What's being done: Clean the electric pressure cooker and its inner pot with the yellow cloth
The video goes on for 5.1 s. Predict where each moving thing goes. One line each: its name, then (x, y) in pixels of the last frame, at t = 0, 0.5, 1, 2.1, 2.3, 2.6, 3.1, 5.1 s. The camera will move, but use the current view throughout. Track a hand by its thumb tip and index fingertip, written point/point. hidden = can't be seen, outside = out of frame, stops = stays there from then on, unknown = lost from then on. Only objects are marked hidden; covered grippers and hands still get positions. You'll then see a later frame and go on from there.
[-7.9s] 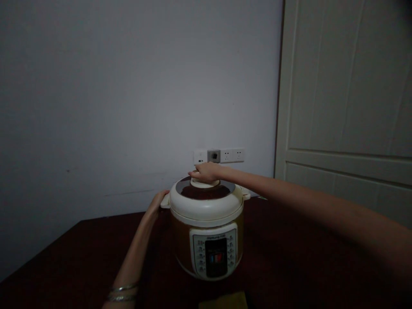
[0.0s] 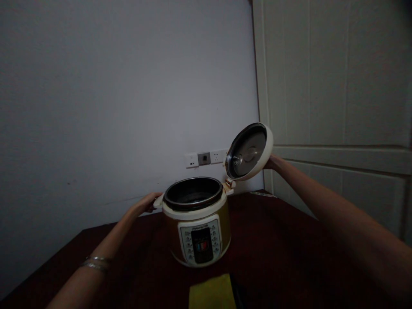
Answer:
gold inner pot with black lining: (193, 194) (193, 194) (193, 194) (193, 194) (195, 193) (195, 193) (195, 193) (51, 239)
left hand: (165, 195)/(158, 202) (164, 195)/(159, 201) (148, 181)/(146, 186) (171, 193)/(160, 195) (172, 197)/(163, 198) (174, 198)/(164, 200) (172, 197)/(164, 198) outside

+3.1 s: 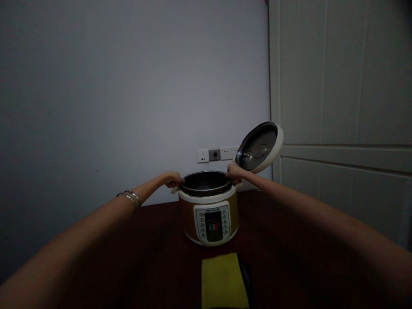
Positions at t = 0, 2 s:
gold inner pot with black lining: (207, 184) (96, 207)
left hand: (187, 185)/(180, 185) (49, 194)/(39, 196)
right hand: (224, 177)/(226, 174) (132, 167)/(136, 169)

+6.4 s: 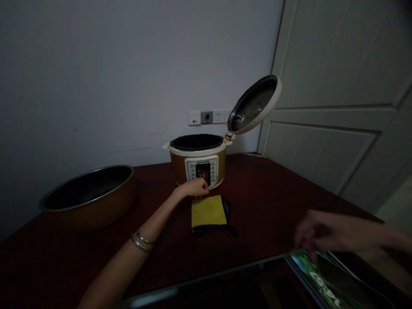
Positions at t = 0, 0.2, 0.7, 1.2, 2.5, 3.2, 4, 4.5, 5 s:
yellow cloth: (209, 212) (209, 212) (207, 214) (203, 207) (225, 165) (229, 165) hidden hidden hidden
left hand: (209, 194)/(206, 198) (208, 200)/(206, 198) (203, 197)/(196, 204) (189, 158)/(188, 168) (190, 151)/(192, 151) stops
right hand: (297, 235)/(289, 237) (248, 206)/(239, 208) (208, 236)/(201, 213) (209, 216)/(203, 209) (219, 164)/(220, 158) (224, 161)/(220, 161) unknown

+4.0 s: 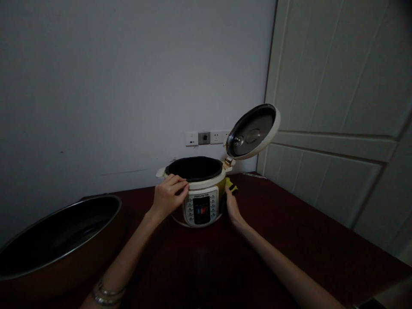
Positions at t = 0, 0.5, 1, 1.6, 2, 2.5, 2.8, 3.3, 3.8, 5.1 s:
yellow cloth: hidden hidden hidden (224, 195) (221, 197) (228, 186) (231, 181) (214, 196) (218, 186) (187, 197)
left hand: (187, 185)/(189, 187) (187, 185)/(189, 187) (187, 185)/(189, 186) (187, 185)/(189, 186) (187, 185)/(189, 186) (187, 185)/(189, 186) (186, 186)/(189, 186) (186, 186)/(189, 186) (156, 169)/(157, 167) (161, 175)/(164, 177)

